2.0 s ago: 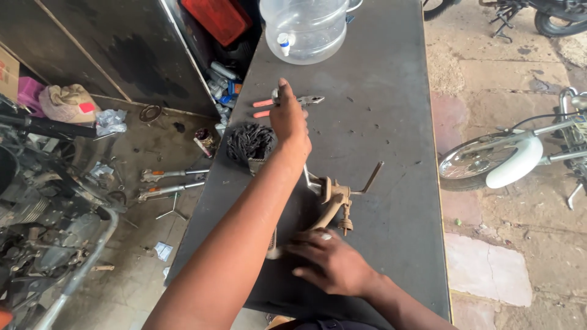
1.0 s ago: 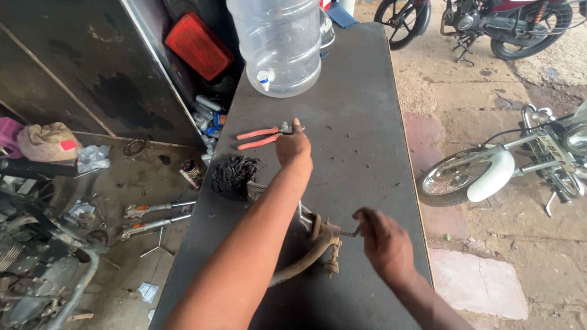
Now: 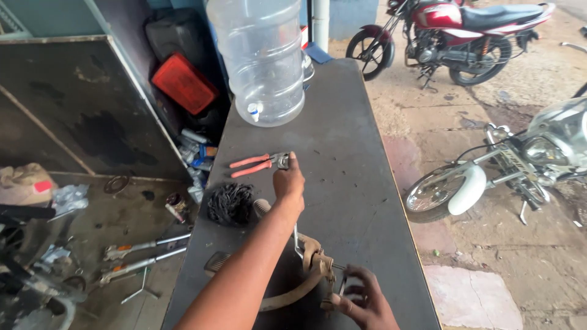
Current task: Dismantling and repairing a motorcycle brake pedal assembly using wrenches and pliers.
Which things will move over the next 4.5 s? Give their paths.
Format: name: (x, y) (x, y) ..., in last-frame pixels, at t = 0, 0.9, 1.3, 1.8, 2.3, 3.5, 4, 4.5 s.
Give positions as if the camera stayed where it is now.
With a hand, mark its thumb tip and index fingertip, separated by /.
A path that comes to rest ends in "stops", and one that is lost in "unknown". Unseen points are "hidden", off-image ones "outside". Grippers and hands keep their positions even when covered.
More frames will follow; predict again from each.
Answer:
rusty brake pedal and footrest assembly: (315, 271) (317, 270) (311, 293) (307, 271) (308, 289) (318, 286) (325, 282) (331, 277)
long silver offset ring wrench: (293, 211) (301, 209) (294, 241) (274, 226) (218, 249) (207, 310) (187, 231) (258, 237)
L-shaped hex key: (344, 280) (344, 282) (343, 295) (351, 276) (359, 280) hidden hidden hidden
left hand: (293, 154)/(300, 174) (312, 152)/(309, 177) (300, 181)/(301, 200) (262, 169)/(269, 193) (211, 214)/(225, 239) (223, 302)/(242, 316) (203, 209)/(223, 217) (213, 199)/(231, 200)
right hand: (338, 297)/(345, 278) (330, 302)/(330, 286) (343, 306)/(352, 306) (362, 275)/(358, 284) (366, 276)/(361, 286) (335, 255)/(326, 271) unknown

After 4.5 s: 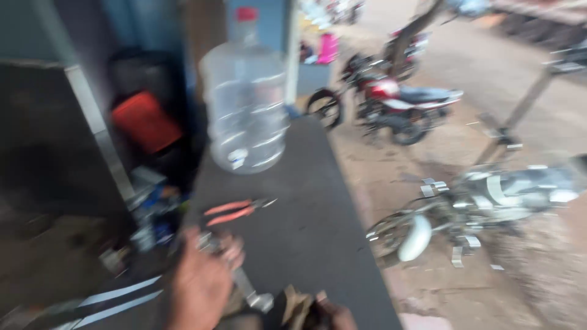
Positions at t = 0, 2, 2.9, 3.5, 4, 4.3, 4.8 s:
rusty brake pedal and footrest assembly: (298, 312) (300, 312) (293, 321) (295, 320) (292, 328) outside outside
long silver offset ring wrench: (235, 273) (276, 253) (254, 260) (262, 260) (264, 277) (255, 278) outside
left hand: (188, 234)/(207, 235) (271, 222)/(278, 223) (251, 240)/(263, 246) (260, 236)/(272, 239) (265, 267)/(261, 242) (257, 263)/(262, 254) (221, 323)/outside
right hand: (326, 299)/(310, 313) (340, 314)/(330, 324) (315, 288)/(319, 308) (316, 297)/(321, 308) (315, 305)/(318, 309) (321, 310)/(323, 311) (315, 305)/(315, 311)

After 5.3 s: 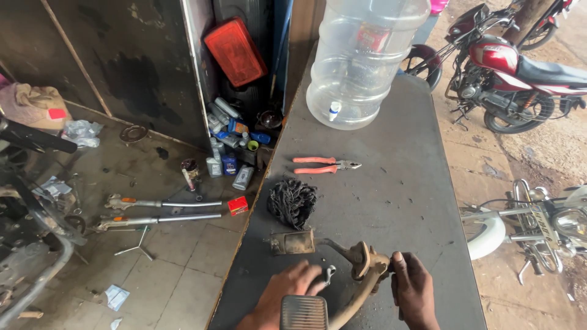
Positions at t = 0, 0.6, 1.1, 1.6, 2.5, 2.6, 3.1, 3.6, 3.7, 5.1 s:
rusty brake pedal and footrest assembly: (365, 277) (373, 276) (372, 275) (350, 266) (366, 275) (368, 274) (363, 267) (360, 272) (360, 270) (358, 306)
left hand: (321, 287)/(315, 272) (360, 263)/(354, 256) (359, 266)/(362, 247) (341, 258)/(335, 244) (361, 248)/(356, 244) (365, 254)/(361, 242) (353, 252)/(356, 239) (355, 250)/(356, 240) (353, 248)/(352, 240) (114, 236)/(133, 236)
right hand: (396, 254)/(388, 263) (398, 253)/(390, 264) (398, 253)/(390, 264) (389, 255)/(385, 262) (397, 239)/(389, 251) (395, 239)/(387, 251) (392, 233)/(383, 245) (389, 235)/(378, 244) (389, 236)/(378, 244) (375, 276)/(365, 277)

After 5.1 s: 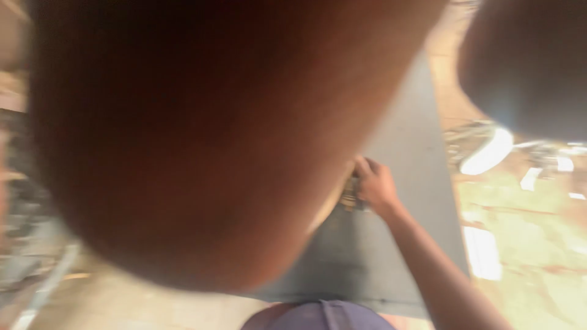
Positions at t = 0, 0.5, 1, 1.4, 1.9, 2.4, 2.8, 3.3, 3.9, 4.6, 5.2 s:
rusty brake pedal and footrest assembly: (338, 192) (336, 172) (339, 159) (338, 159) (337, 158) (338, 160) (339, 159) (334, 166) (335, 158) (359, 162) (373, 172)
L-shaped hex key: hidden (373, 186) (375, 175) (373, 176) (372, 176) (373, 178) (378, 176) (375, 174) (379, 190) (408, 194) (417, 207)
right hand: (358, 164)/(349, 167) (366, 139)/(358, 155) (374, 124)/(363, 138) (372, 125)/(361, 138) (370, 125)/(362, 142) (372, 124)/(363, 136) (374, 122)/(364, 135) (371, 133)/(361, 145) (375, 131)/(363, 146) (398, 143)/(392, 166) (429, 159)/(413, 173)

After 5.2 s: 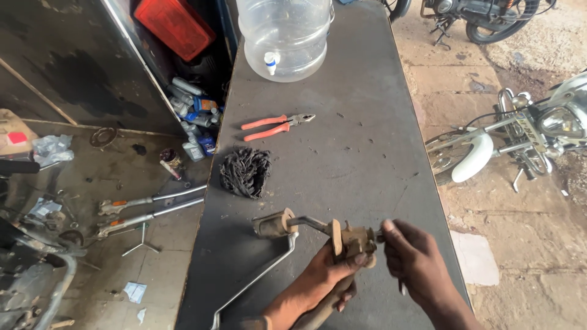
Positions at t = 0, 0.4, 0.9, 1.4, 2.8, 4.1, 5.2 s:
rusty brake pedal and footrest assembly: (349, 246) (337, 254) (344, 266) (353, 266) (353, 270) (362, 281) (360, 278)
L-shaped hex key: (397, 270) (400, 257) (377, 258) (390, 260) (396, 266) (403, 273) (415, 303)
left hand: (363, 257)/(363, 251) (353, 264)/(347, 256) (353, 275)/(356, 266) (346, 258)/(345, 261) (342, 259)/(348, 265) (357, 288)/(359, 265) (357, 287)/(356, 266)
right hand: (395, 222)/(386, 236) (387, 236)/(378, 221) (363, 267)/(361, 252) (376, 265)/(375, 251) (380, 270)/(381, 263) (389, 281)/(387, 271) (398, 262)/(402, 294)

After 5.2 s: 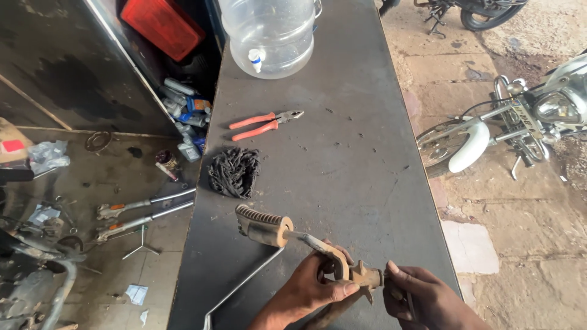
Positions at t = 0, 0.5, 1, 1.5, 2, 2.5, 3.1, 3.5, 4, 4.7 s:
L-shaped hex key: (409, 301) (405, 295) (382, 276) (401, 276) (408, 292) (408, 288) (398, 282) (416, 309) (408, 293) (399, 287)
left hand: (348, 287)/(349, 265) (354, 300)/(351, 266) (350, 272)/(338, 277) (346, 270)/(339, 281) (337, 257)/(336, 279) (327, 246)/(345, 261) (334, 251)/(352, 265) (333, 255)/(348, 269) (336, 253)/(351, 270) (332, 249)/(333, 285)
right hand: (391, 260)/(396, 291) (392, 272)/(410, 296) (383, 276)/(388, 285) (398, 255)/(400, 287) (404, 265)/(402, 297) (410, 264)/(406, 294) (404, 269)/(412, 303) (400, 289)/(400, 291) (403, 277)/(401, 296) (389, 287)/(396, 275)

